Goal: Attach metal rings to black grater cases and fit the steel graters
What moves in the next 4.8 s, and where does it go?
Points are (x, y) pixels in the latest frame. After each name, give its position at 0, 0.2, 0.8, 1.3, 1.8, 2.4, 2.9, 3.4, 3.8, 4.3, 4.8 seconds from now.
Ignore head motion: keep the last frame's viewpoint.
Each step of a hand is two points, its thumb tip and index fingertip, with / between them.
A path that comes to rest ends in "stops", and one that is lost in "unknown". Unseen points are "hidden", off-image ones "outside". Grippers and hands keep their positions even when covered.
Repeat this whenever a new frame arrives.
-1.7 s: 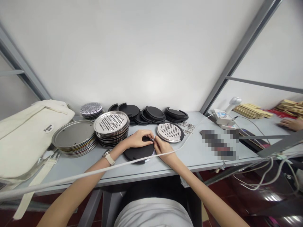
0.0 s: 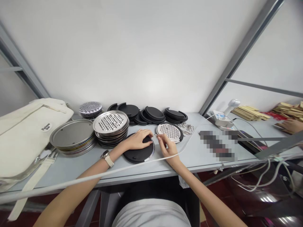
left hand: (152, 142)/(153, 138) (152, 143)/(153, 139) (152, 143)/(155, 139) (151, 137)/(153, 138) stops
right hand: (159, 138)/(157, 139) (157, 139)/(156, 141) (154, 142)/(152, 142) (153, 141)/(154, 145) (154, 141)/(154, 143) (156, 142)/(153, 138) (156, 142)/(153, 138) (156, 143)/(154, 138) (156, 143)/(154, 139) (156, 142)/(156, 143) (157, 143)/(157, 145)

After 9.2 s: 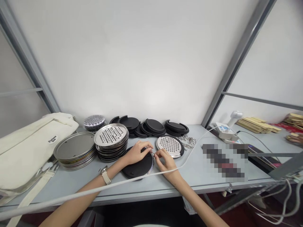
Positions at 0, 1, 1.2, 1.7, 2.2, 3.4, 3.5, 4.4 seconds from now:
left hand: (152, 148)/(154, 150) (152, 151)/(154, 152) (152, 149)/(154, 150) (143, 146)/(146, 147) (144, 148)/(147, 150) (146, 151)/(150, 153) stops
right hand: (157, 155)/(156, 159) (155, 157)/(156, 158) (156, 157)/(156, 160) (156, 155)/(158, 162) (151, 150)/(152, 156) (152, 153)/(152, 160) stops

